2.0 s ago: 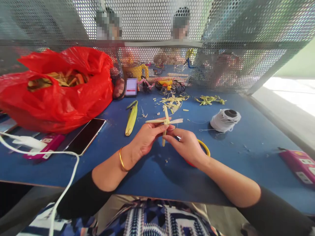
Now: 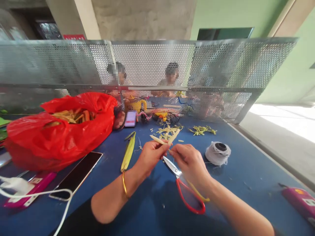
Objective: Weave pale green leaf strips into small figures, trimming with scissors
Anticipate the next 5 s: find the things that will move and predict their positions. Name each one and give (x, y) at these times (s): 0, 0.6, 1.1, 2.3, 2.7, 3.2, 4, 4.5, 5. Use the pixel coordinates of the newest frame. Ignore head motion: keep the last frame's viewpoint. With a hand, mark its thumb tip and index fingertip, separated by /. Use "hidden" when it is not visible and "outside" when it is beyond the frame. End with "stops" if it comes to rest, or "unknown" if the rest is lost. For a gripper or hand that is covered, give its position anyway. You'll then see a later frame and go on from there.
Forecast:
pale green woven leaf strips: (167, 144) (171, 153) (168, 154) (157, 146) (161, 148) (158, 153) (163, 157) stops
left hand: (175, 144)/(172, 146) (177, 153)/(175, 157) (181, 162)/(173, 172) (161, 147)/(161, 144) (160, 162)/(165, 145) (164, 153)/(163, 149) (164, 154)/(166, 155) (162, 152)/(166, 154) (161, 149)/(168, 153)
right hand: (171, 150)/(175, 163) (173, 142)/(176, 150) (169, 150)/(170, 153) (172, 153)/(170, 155) (166, 157)/(168, 163) (161, 161)/(164, 169) (161, 162)/(164, 171) (166, 159)/(162, 162) (167, 157)/(163, 160)

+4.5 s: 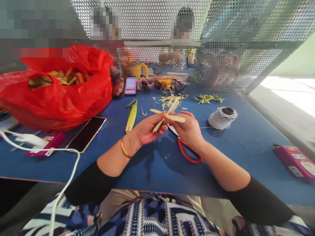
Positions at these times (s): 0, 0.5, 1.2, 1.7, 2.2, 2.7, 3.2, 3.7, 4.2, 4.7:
pale green woven leaf strips: (166, 116) (167, 116) (167, 121) (165, 115) (163, 114) (170, 129) (169, 127) (168, 118) (170, 118) (170, 120)
left hand: (167, 114)/(171, 115) (166, 110)/(173, 114) (168, 118)/(171, 119) (168, 112)/(168, 112) (165, 107)/(167, 115) (177, 128)/(174, 134) (169, 122)/(170, 128) (169, 120)/(172, 118) stops
right hand: (171, 120)/(166, 124) (172, 118)/(167, 121) (169, 120)/(164, 122) (166, 121)/(169, 132) (171, 113)/(172, 128) (172, 117)/(172, 119) (173, 121)/(172, 123) (170, 123)/(168, 127) (164, 129)/(161, 133) (174, 120)/(177, 123)

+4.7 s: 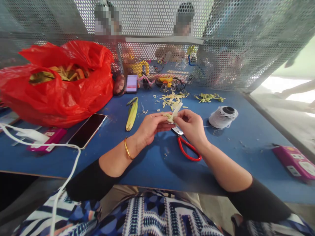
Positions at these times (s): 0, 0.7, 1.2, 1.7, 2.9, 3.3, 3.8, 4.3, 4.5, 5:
pale green woven leaf strips: (171, 118) (169, 118) (169, 118) (164, 114) (168, 114) (169, 117) (172, 117) (171, 117) (169, 118) (170, 120)
left hand: (170, 119)/(174, 116) (173, 122)/(175, 116) (173, 121)/(175, 117) (170, 115)/(167, 113) (174, 116)/(171, 117) (176, 120)/(173, 120) (178, 122)/(174, 119) (175, 120)/(173, 117) (173, 122)/(168, 117) (173, 124)/(168, 121)
right hand: (175, 118)/(177, 121) (172, 119)/(175, 123) (172, 119)/(174, 123) (170, 120)/(164, 120) (173, 117)/(174, 117) (174, 115)/(173, 116) (178, 108)/(181, 112) (176, 112)/(174, 110) (172, 117)/(175, 119) (173, 120)/(174, 123)

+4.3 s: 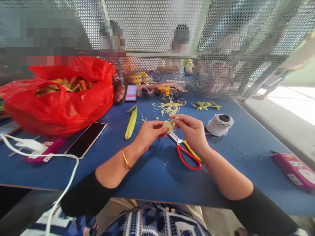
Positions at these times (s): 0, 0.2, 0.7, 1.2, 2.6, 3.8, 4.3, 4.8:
left hand: (173, 129)/(170, 125) (171, 130)/(166, 126) (171, 132)/(166, 129) stops
right hand: (173, 120)/(171, 119) (170, 125)/(173, 127) (171, 129)/(172, 131) (171, 130)/(173, 126) (171, 124)/(175, 125) (171, 131)/(173, 126) (171, 128)/(173, 120) (171, 129)/(172, 132)

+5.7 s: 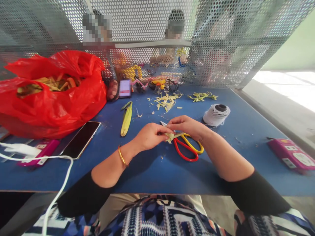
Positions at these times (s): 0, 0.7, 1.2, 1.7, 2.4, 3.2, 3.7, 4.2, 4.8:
pale green woven leaf strips: (171, 136) (171, 134) (168, 124) (162, 116) (160, 118) (162, 117) (162, 117) (162, 117) (162, 124)
left hand: (168, 138)/(175, 136) (173, 134)/(174, 135) (172, 126)/(168, 126) (165, 123)/(162, 122) (164, 120)/(162, 116) (166, 120)/(162, 116) (156, 113)/(155, 111) (164, 117)/(162, 110) (167, 118)/(167, 122)
right hand: (163, 129)/(169, 133) (163, 120)/(168, 126) (170, 114)/(169, 118) (158, 130)/(159, 132) (159, 133)/(159, 136) (169, 117)/(173, 122) (166, 118)/(166, 121) (165, 122)/(165, 125) (164, 114)/(169, 121)

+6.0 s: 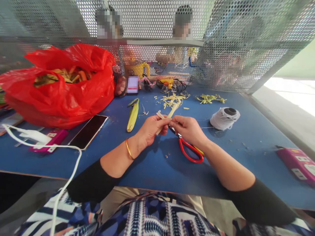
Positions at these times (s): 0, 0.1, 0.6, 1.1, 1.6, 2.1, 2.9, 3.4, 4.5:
pale green woven leaf strips: (167, 118) (168, 118) (172, 131) (174, 131) (170, 122) (170, 122) (168, 116) (167, 118) (170, 120)
left hand: (173, 120)/(170, 121) (173, 120)/(171, 121) (181, 137)/(176, 135) (183, 137)/(175, 141) (171, 116)/(174, 124) (174, 121)/(174, 124) (170, 119)/(169, 113) (172, 119)/(171, 119) (174, 117)/(171, 126)
right hand: (168, 123)/(174, 131) (169, 123)/(175, 132) (171, 123)/(172, 126) (173, 120)/(176, 125) (179, 110)/(182, 118) (181, 112)/(179, 114) (169, 125)/(173, 133) (170, 123)/(174, 133) (187, 106)/(183, 110)

